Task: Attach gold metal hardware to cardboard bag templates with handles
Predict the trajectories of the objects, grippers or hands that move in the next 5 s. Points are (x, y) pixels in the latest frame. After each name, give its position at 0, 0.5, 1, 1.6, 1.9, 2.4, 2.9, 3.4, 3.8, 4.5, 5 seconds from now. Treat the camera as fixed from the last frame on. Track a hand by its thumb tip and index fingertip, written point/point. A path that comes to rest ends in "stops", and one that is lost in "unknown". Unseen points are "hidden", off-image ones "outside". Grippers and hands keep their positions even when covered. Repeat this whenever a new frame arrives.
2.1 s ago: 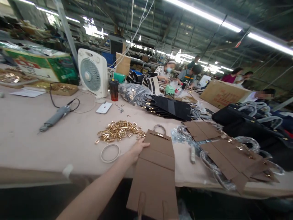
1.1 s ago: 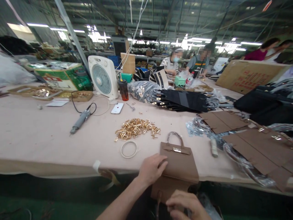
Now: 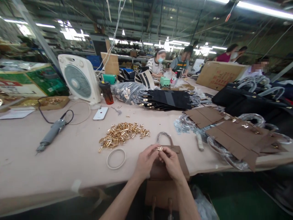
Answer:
roll of thin white tape: (116, 158) (116, 158) (116, 158) (116, 158) (116, 158) (116, 158) (116, 158) (116, 158) (116, 158) (126, 159) (126, 159)
gold metal clasp: (159, 149) (160, 151) (161, 153) (160, 153) (161, 153) (161, 155) (161, 151) (154, 153) (146, 148) stops
left hand: (157, 152)/(158, 146) (160, 154)/(161, 150) (162, 155)/(163, 151) (161, 155)/(161, 150) (161, 154)/(160, 153) (160, 155)/(161, 156) (160, 154)/(158, 153) (155, 152)/(153, 155) (134, 158)/(133, 154) (131, 168)/(134, 160) (132, 168)/(139, 164)
right hand: (159, 151)/(158, 152) (165, 154)/(164, 154) (165, 155)/(165, 156) (165, 156)/(165, 153) (164, 155)/(163, 152) (164, 155)/(162, 153) (162, 157)/(163, 150) (158, 158)/(156, 157) (148, 151)/(147, 151) (137, 164)/(133, 158) (139, 169)/(135, 168)

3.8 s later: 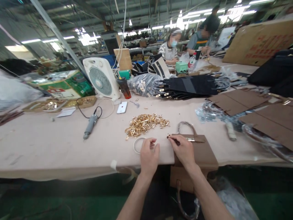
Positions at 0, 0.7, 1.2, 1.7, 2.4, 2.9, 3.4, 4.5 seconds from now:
brown bag template with handles: (192, 163) (192, 163) (192, 163) (192, 163) (192, 163) (193, 153) (194, 141) (191, 158)
roll of thin white tape: (141, 145) (150, 146) (150, 145) (149, 148) hidden hidden hidden (145, 140)
gold metal clasp: (168, 136) (169, 138) (169, 138) (169, 138) (169, 138) (173, 136) (191, 128) (195, 133)
left hand: (158, 145)/(157, 141) (156, 153)/(158, 146) (157, 153)/(163, 150) (160, 154)/(162, 155) (150, 145)/(152, 136) (178, 135)/(177, 136) (196, 127)/(193, 125) (196, 129)/(196, 128)
right hand: (171, 139)/(170, 138) (161, 150)/(157, 144) (164, 154)/(160, 153) (163, 154)/(161, 156) (196, 139)/(195, 140) (194, 141)/(192, 144) (206, 132)/(201, 133) (206, 133)/(202, 136)

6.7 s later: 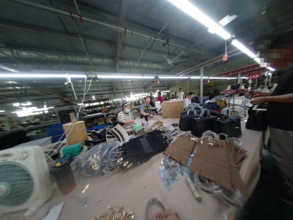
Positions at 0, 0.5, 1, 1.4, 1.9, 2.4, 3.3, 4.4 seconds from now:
gold metal clasp: hidden hidden outside outside (163, 218) outside outside (166, 219)

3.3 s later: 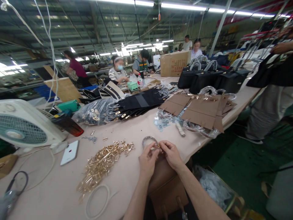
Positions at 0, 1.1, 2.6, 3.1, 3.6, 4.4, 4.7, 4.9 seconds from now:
brown bag template with handles: (165, 180) (164, 181) (163, 167) (162, 165) (161, 163) (166, 167) stops
gold metal clasp: (158, 147) (156, 146) (155, 154) (159, 154) (163, 155) (165, 143) (166, 145) (167, 147)
left hand: (158, 150)/(155, 143) (155, 148)/(155, 149) (153, 156)/(154, 155) unknown

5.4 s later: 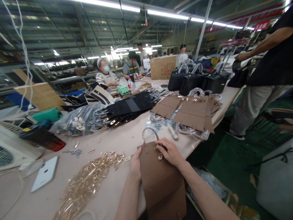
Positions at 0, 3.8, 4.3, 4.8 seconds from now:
brown bag template with handles: (162, 183) (163, 188) (162, 185) (151, 170)
gold metal clasp: (160, 156) hidden (155, 150) (150, 155)
left hand: (144, 148)/(152, 146) (144, 149)/(149, 147) (142, 149)/(148, 146) (138, 154)/(139, 151)
right hand: (158, 147)/(155, 144) (158, 155)/(151, 145) (173, 143)/(173, 138) (158, 154)/(150, 152)

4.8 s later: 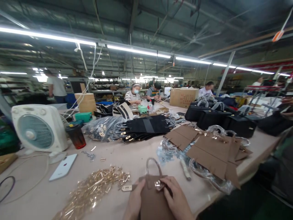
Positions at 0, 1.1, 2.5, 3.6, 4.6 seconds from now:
brown bag template with handles: (157, 205) outside (161, 210) outside outside
gold metal clasp: (158, 185) hidden (153, 190) (156, 190) hidden
small gold metal fitting: hidden hidden hidden (170, 183) (179, 177)
left hand: (147, 179)/(148, 176) (146, 212)/(151, 200) (147, 206)/(149, 189) (148, 187)/(152, 182) (174, 184)/(172, 185)
right hand: (166, 188)/(159, 181) (128, 181)/(122, 179) (108, 196)/(107, 189) (172, 180)/(173, 183) (179, 183)/(181, 181)

